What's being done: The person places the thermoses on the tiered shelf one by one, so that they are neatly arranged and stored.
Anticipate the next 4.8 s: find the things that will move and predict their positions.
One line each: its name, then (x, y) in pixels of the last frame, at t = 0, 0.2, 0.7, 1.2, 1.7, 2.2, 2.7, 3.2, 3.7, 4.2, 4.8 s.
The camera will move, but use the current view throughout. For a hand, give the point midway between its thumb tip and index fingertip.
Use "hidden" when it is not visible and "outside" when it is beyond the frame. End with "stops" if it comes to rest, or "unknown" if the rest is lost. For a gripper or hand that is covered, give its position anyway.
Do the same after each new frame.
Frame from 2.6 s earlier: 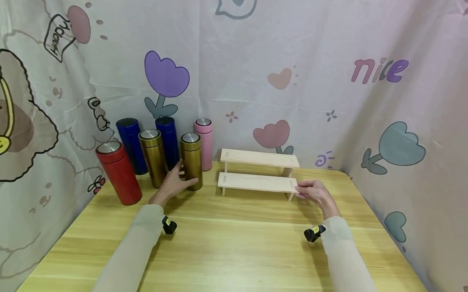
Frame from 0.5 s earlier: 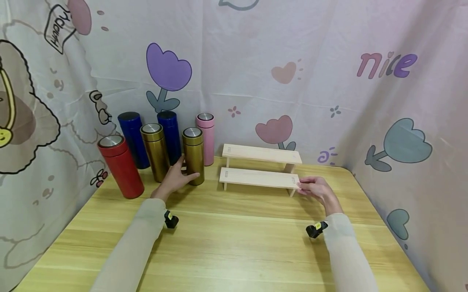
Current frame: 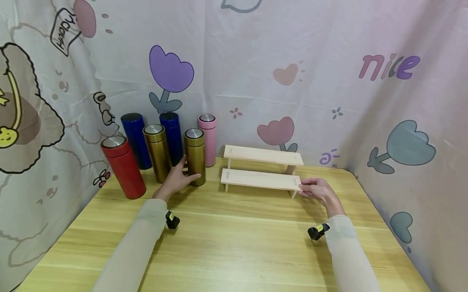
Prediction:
gold thermos: (195, 157) (196, 158) (197, 158) (197, 152) (202, 145) (206, 138) (211, 131) (217, 128) (224, 124) (232, 123) (235, 122)
left hand: (187, 164) (187, 164) (189, 165) (192, 160) (196, 153) (201, 148) (207, 141) (212, 137) (220, 134) (226, 132) (229, 131)

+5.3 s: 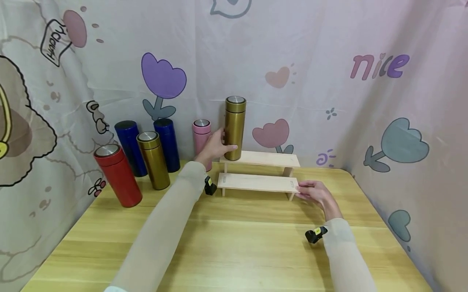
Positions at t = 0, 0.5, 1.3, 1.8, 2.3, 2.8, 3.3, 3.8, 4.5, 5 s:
left hand: (228, 137) (226, 137) (206, 150) (194, 155) (192, 154) (193, 156) stops

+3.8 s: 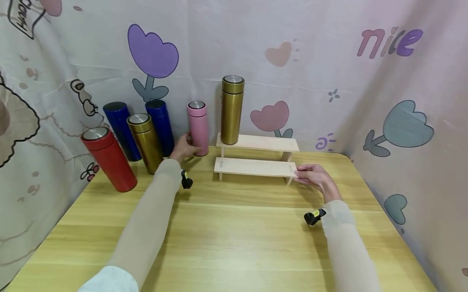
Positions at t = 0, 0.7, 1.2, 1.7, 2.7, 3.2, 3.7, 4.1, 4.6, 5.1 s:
pink thermos: (199, 128) (198, 128) (197, 128) (195, 130) (196, 132) (202, 132) (209, 130) (216, 127) (222, 127) (225, 127)
left hand: (192, 141) (194, 139) (192, 140) (189, 141) (191, 146) (197, 148) (203, 146) (208, 143) (213, 142) (217, 142)

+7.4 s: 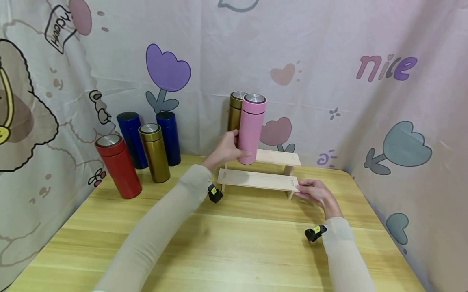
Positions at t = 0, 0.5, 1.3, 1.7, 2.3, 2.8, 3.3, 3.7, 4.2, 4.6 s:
pink thermos: (251, 129) (259, 128) (266, 126) stops
left hand: (243, 144) (252, 143) (259, 140) (258, 141) (259, 140) (258, 144) (256, 147) (253, 152) (250, 161) (241, 163)

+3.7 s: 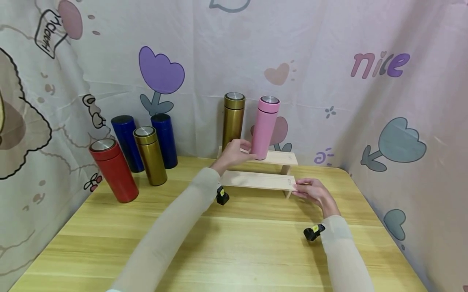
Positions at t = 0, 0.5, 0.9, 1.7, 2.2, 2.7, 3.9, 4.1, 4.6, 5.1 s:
left hand: (249, 152) (246, 161) (237, 164) (221, 166) (214, 168) (207, 170) (168, 175) (162, 177) (150, 184) (131, 197)

